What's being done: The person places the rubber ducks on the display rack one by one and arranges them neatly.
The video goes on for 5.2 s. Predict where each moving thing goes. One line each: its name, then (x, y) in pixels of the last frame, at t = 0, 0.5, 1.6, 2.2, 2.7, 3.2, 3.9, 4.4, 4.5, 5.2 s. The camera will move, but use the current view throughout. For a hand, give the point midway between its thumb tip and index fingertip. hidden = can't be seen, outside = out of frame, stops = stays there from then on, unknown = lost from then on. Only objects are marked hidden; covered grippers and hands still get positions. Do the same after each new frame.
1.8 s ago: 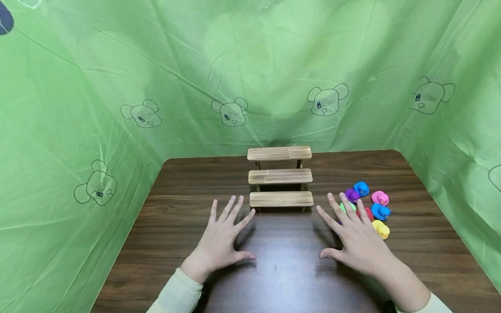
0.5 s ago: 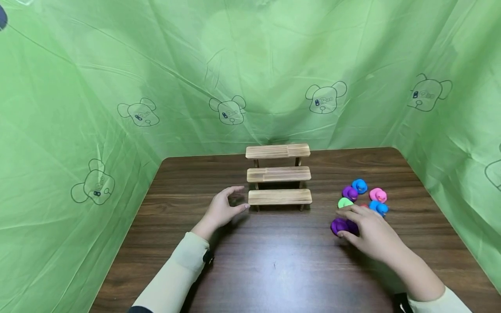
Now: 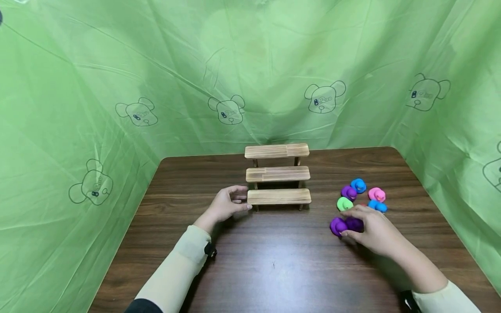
purple rubber duck: (337, 227) (337, 227) (310, 208) (284, 200) (267, 198) (259, 196) stops
right hand: (342, 226) (339, 229) (311, 210) (283, 202) (265, 200) (257, 198) (258, 196) (275, 192) (282, 191) (338, 181)

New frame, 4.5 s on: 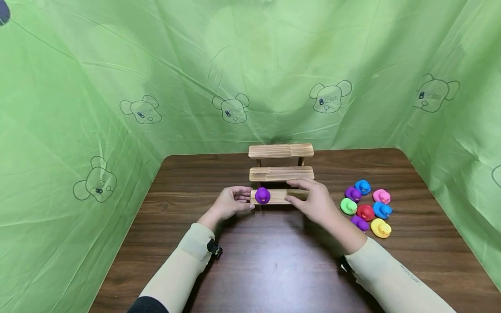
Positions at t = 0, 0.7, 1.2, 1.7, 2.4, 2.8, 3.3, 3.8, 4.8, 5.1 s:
blue rubber duck: (362, 187) (362, 187) (362, 187) (362, 187) (362, 186) (364, 182) (354, 178) (329, 183) (298, 193) (292, 194)
right hand: (286, 191) (343, 182) (364, 183) (365, 185) (365, 186) (368, 182) (359, 177) (331, 184) (299, 193) (294, 194)

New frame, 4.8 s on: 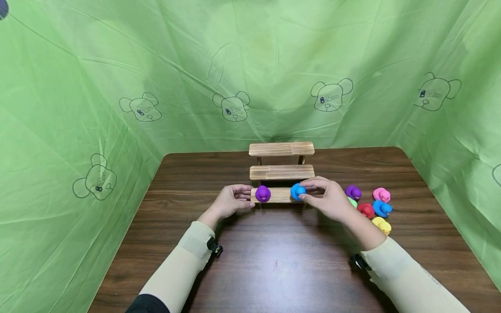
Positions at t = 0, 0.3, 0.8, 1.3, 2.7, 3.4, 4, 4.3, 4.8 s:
blue rubber duck: (298, 192) (293, 193) (286, 194) stops
right hand: (300, 192) (295, 193) (287, 195) (284, 195) (291, 194) (319, 190) (364, 179) (377, 179) (385, 186)

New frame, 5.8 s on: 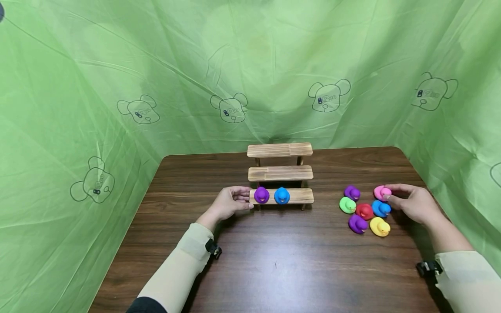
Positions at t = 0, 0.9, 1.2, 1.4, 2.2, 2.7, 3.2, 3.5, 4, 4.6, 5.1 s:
pink rubber duck: (382, 193) (371, 180) (358, 182) (350, 183) (323, 190) (309, 192) (302, 195) stops
right hand: (386, 192) (376, 180) (363, 181) (353, 183) (325, 189) (312, 191) (304, 194) (302, 194) (301, 195) (307, 194) (331, 188)

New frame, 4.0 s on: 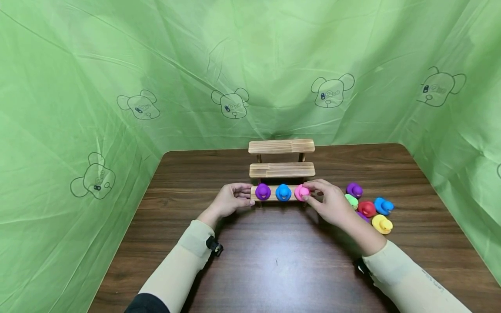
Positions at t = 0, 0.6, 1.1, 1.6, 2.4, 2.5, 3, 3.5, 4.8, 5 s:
purple rubber duck: (355, 190) (355, 190) (355, 190) (355, 190) (355, 190) (355, 190) (355, 190) (354, 190) (330, 175) (321, 173)
right hand: (303, 192) (309, 191) (333, 185) (358, 181) (359, 188) (359, 188) (358, 190) (357, 190) (332, 174) (323, 172)

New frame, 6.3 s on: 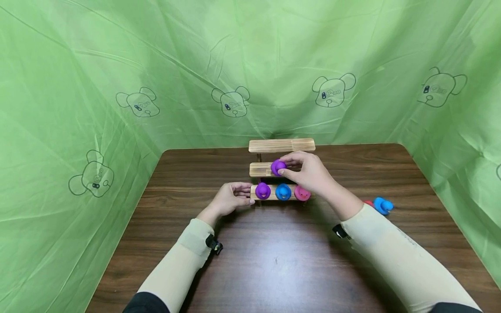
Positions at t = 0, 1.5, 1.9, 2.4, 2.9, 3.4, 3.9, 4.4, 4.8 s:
purple rubber duck: (278, 168) (264, 169) stops
right hand: (278, 166) (261, 168) (263, 169) (274, 165) (299, 166) (328, 173) (352, 181) (383, 187) (388, 199)

